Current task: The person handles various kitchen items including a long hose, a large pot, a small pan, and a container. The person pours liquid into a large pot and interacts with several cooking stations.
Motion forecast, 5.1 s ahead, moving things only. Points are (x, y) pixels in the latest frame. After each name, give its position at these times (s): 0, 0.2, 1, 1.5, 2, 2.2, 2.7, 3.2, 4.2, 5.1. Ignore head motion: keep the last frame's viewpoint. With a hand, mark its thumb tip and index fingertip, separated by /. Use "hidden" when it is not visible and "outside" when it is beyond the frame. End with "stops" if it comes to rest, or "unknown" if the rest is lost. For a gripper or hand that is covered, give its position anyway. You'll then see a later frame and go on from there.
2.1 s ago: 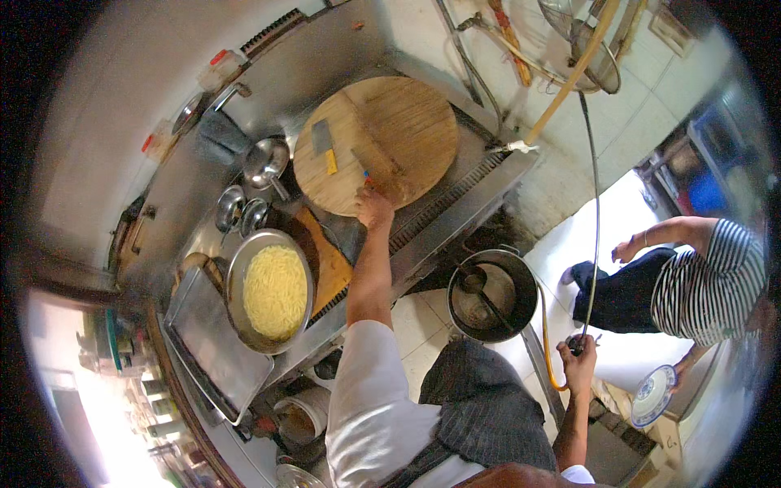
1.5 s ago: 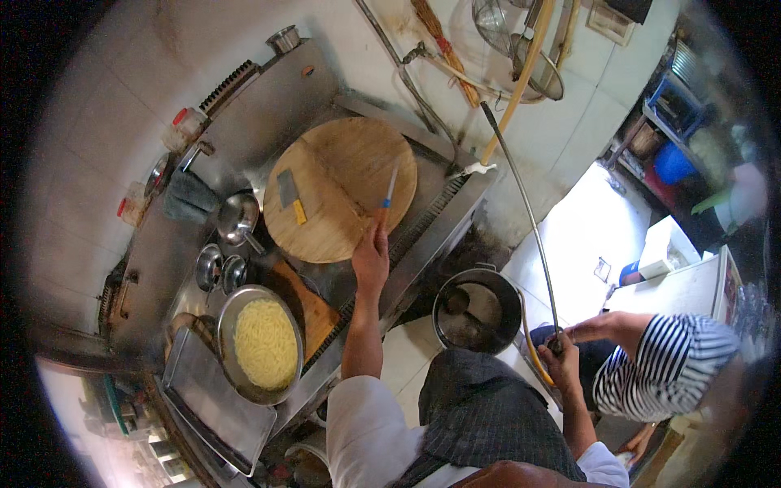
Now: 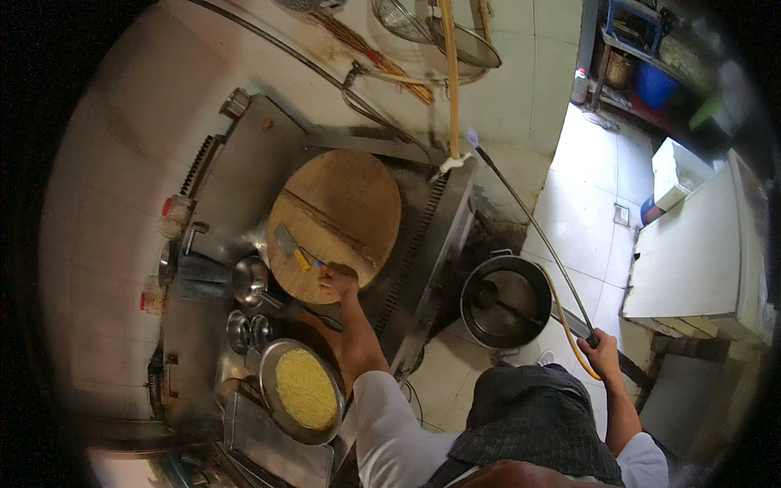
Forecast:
long metal gas torch wand with yellow hose: (545, 242) (548, 244) (546, 296) (532, 321) (516, 324) (513, 322) (510, 322) (512, 317) (473, 290) (452, 277)
left hand: (339, 265)/(330, 267) (428, 262)/(427, 260) (577, 312)/(580, 315) (561, 337)/(563, 339) (537, 333)/(542, 336) (538, 333)/(542, 337) (534, 332)/(539, 336) (531, 325)/(536, 329) (408, 371)/(400, 366) (410, 364)/(408, 366)
right hand: (582, 344)/(592, 344) (581, 340)/(591, 341) (600, 347)/(604, 339) (584, 364)/(587, 357) (566, 359)/(568, 353) (564, 360)/(567, 354) (562, 358)/(565, 354) (572, 357)/(572, 353) (511, 306)/(514, 304) (455, 283)/(460, 280)

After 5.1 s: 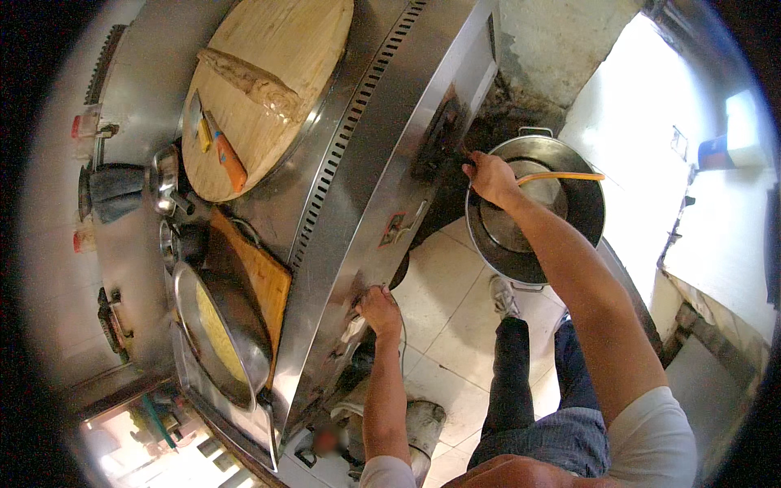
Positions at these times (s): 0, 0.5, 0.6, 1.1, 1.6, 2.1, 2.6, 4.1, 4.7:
long metal gas torch wand with yellow hose: (461, 156) (454, 156) (454, 156) (455, 156) (477, 160) (597, 243) (692, 251) (631, 330) (604, 339)
left hand: (384, 290)/(382, 293) (377, 292)/(375, 298) (376, 292)/(375, 298) (376, 294)/(373, 297) (382, 298)/(368, 291) (606, 313)/(606, 314) (665, 334)/(663, 333) (452, 349)/(452, 340) (340, 354)/(348, 330)
right hand: (465, 166)/(474, 163) (464, 168)/(469, 158) (463, 167)/(469, 158) (462, 168)/(471, 162) (527, 192)/(531, 190) (663, 321)/(659, 325) (668, 360)/(660, 361) (605, 352)/(596, 359) (570, 358)/(558, 364)

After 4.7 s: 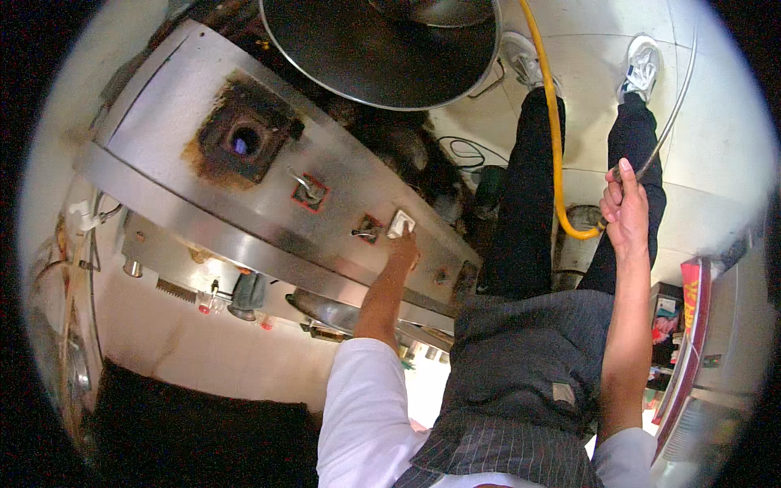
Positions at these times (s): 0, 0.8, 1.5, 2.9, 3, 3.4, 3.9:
long metal gas torch wand with yellow hose: (681, 100) (680, 113) (685, 123) (683, 113) stops
left hand: (412, 255)/(409, 229) (406, 231)/(404, 211) (369, 236)/(362, 230) (367, 237)/(362, 230) (367, 236)/(362, 230) (365, 236)/(362, 233) (372, 234)/(366, 222)

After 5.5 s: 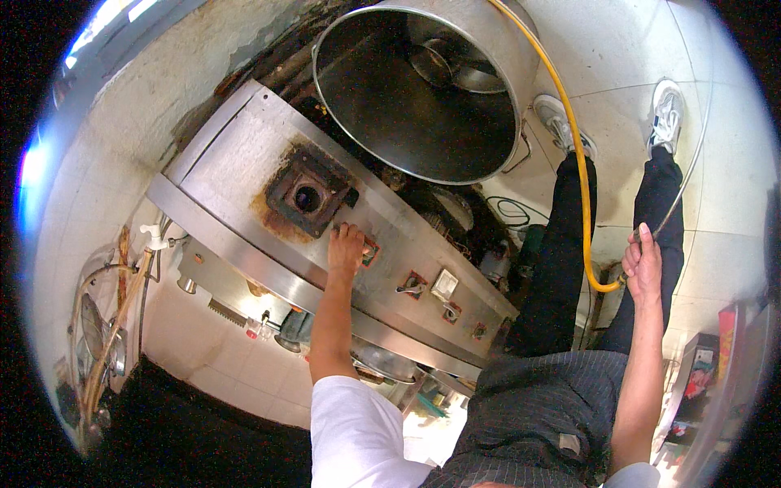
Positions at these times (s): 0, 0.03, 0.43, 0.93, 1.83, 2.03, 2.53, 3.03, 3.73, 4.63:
long metal gas torch wand with yellow hose: (696, 159) (696, 159) (695, 156) (694, 155) (692, 157) (691, 158) (688, 162) (683, 155) (701, 52) hidden
metal valve lever on a small red plate: (412, 287) (412, 287) (412, 287) (412, 287) (412, 287) (412, 287) (412, 287) (417, 277) (428, 252) (428, 252)
dark metal ignition port cover: (349, 196) (349, 196) (349, 196) (349, 196) (349, 196) (349, 196) (349, 196) (349, 196) (313, 187) (306, 202)
left hand: (367, 251)/(359, 236) (367, 251)/(359, 236) (367, 250)/(358, 237) (367, 252)/(356, 239) (365, 251)/(352, 244) (367, 251)/(352, 247) (405, 266)/(397, 260) (425, 263)/(420, 260) (321, 151)/(318, 146) (347, 121)/(346, 127)

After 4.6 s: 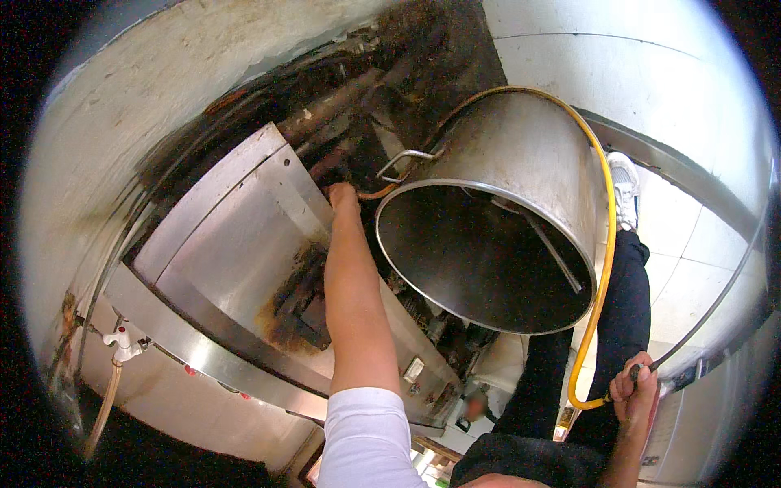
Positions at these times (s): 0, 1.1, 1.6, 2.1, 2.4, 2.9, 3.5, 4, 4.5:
long metal gas torch wand with yellow hose: (738, 271) hidden hidden hidden hidden hidden (75, 323) (66, 287) (54, 301)
left hand: (350, 189)/(345, 193) outside unknown

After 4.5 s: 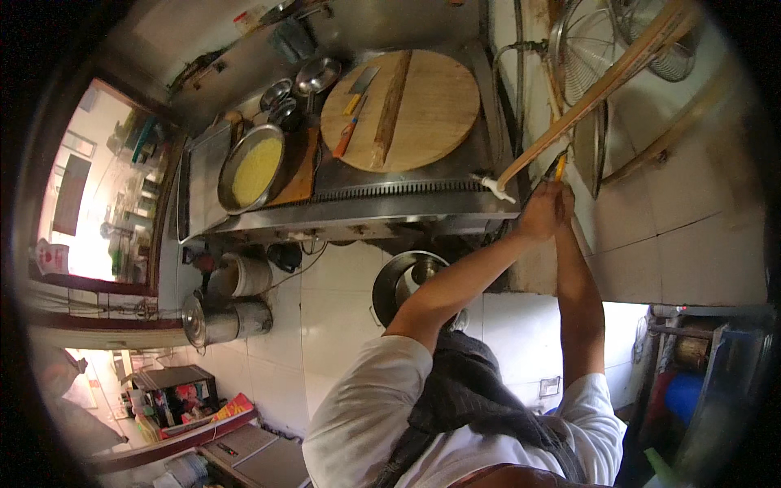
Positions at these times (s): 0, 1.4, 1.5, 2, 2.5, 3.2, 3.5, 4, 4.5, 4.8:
long metal gas torch wand with yellow hose: (544, 178) hidden hidden hidden hidden hidden hidden hidden hidden (508, 172)
dark metal ignition port cover: (394, 239) (394, 239) (394, 239) (395, 246) (395, 239) (377, 250) (389, 253) (392, 236) hidden hidden
left hand: (556, 205)/(558, 191) (369, 230)/(369, 214) (368, 230)/(368, 214) (363, 220)/(363, 206) (364, 216)/(363, 199) (365, 206)/(362, 184) (367, 219)/(362, 201) (361, 221)/(359, 209) (371, 230)/(371, 218) (372, 236)/(372, 223)
right hand: (564, 185)/(550, 183) (379, 363)/(381, 363) (372, 335)/(373, 334) (389, 255)/(407, 253) (388, 250)/(404, 248) (377, 260)/(373, 256) (391, 257)/(391, 258) (399, 239)/(401, 239) (384, 292)/(382, 297) (381, 308)/(385, 307)

